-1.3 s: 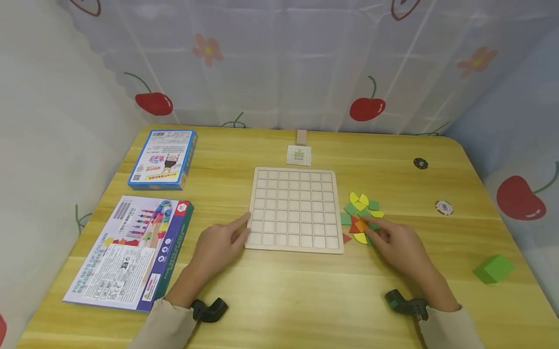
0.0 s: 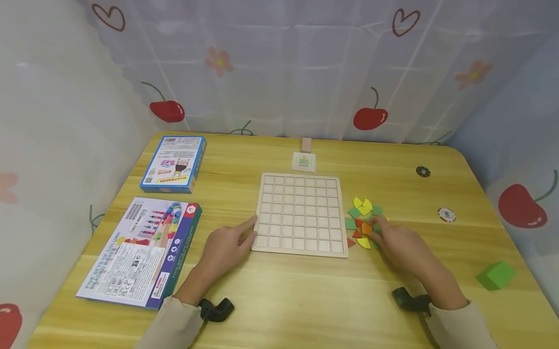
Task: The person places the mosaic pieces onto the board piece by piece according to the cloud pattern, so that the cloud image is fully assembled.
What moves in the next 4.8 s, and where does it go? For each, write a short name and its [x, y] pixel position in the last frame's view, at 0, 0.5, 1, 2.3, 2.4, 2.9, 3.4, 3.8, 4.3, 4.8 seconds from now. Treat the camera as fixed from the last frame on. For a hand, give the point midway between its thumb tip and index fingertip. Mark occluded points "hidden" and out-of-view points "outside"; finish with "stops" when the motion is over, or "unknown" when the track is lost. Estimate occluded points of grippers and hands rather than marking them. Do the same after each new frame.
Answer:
orange square tile: [367, 229] [354, 215] [320, 197] [299, 190] stops
right hand: [371, 230] [357, 217] [325, 200] [304, 191] [305, 190] [319, 183] [361, 196] [372, 202] [373, 206] [367, 207]

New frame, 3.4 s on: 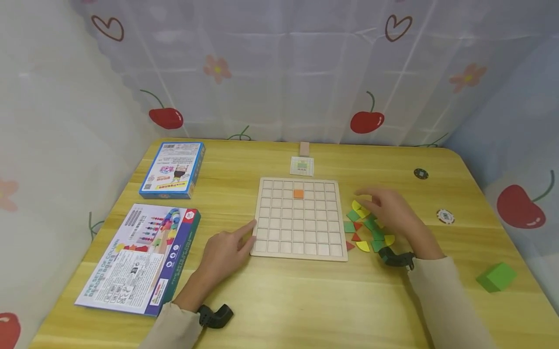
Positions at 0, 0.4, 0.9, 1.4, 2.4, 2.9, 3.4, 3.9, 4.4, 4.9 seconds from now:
yellow quarter-circle tile: [366, 207] [366, 207] [365, 206] [361, 208] [353, 202] [319, 196] [310, 194] stops
right hand: [359, 199] [370, 205] [371, 208] [365, 210] [357, 205] [324, 199] [314, 195] [311, 196] [312, 194] [335, 188]

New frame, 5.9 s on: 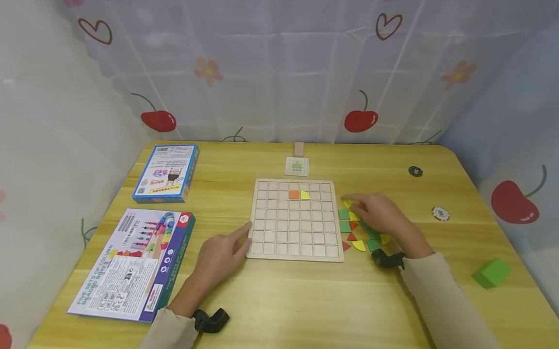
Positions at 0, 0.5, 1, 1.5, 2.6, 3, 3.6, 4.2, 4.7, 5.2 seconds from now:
yellow quarter-circle tile: [348, 204] [349, 202] [349, 203] [344, 203] [315, 205] stops
right hand: [349, 204] [352, 206] [349, 205] [344, 205] [315, 205] [316, 205] [344, 205] [387, 222] [381, 222] [386, 220]

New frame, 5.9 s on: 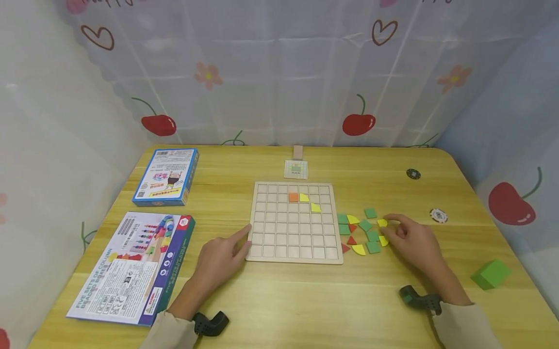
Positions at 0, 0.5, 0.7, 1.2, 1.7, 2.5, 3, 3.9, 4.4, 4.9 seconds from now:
yellow quarter-circle tile: [382, 223] [383, 222] [379, 219] [334, 223] [316, 216] stops
right hand: [385, 223] [386, 223] [380, 221] [337, 225] [319, 219] [322, 218] [351, 223] [387, 240] [391, 237] [389, 242]

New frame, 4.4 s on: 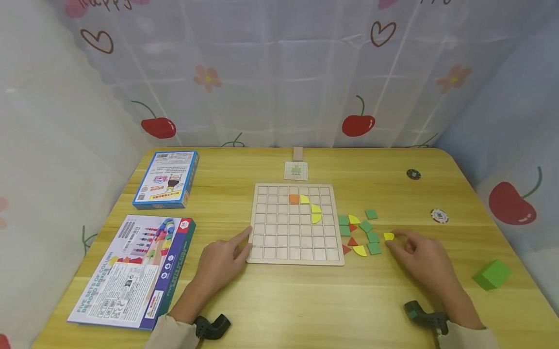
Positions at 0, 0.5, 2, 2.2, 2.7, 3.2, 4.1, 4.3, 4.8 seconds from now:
yellow quarter-circle tile: [389, 236] [387, 235] [386, 231] [367, 229] [303, 211] [283, 198] stops
right hand: [392, 238] [390, 243] [385, 232] [366, 230] [303, 211] [283, 198] [284, 198] [285, 198] [292, 192]

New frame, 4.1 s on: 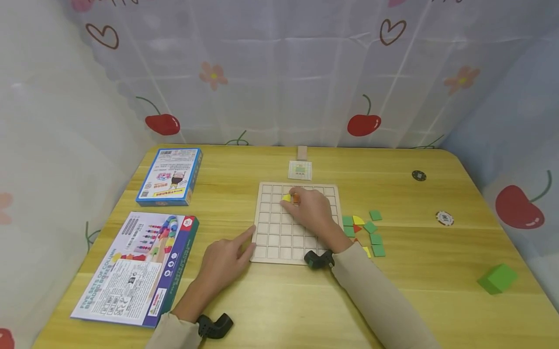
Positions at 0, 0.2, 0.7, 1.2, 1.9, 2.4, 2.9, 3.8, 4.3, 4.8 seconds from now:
yellow quarter-circle tile: [358, 220] [358, 220] [358, 220] [358, 220] [358, 219] [357, 218] [357, 214] [343, 208] [295, 211] [275, 209]
right hand: [288, 198] [289, 197] [296, 192] [335, 188] [357, 221] [358, 221] [358, 216] [346, 210] [300, 211] [279, 207]

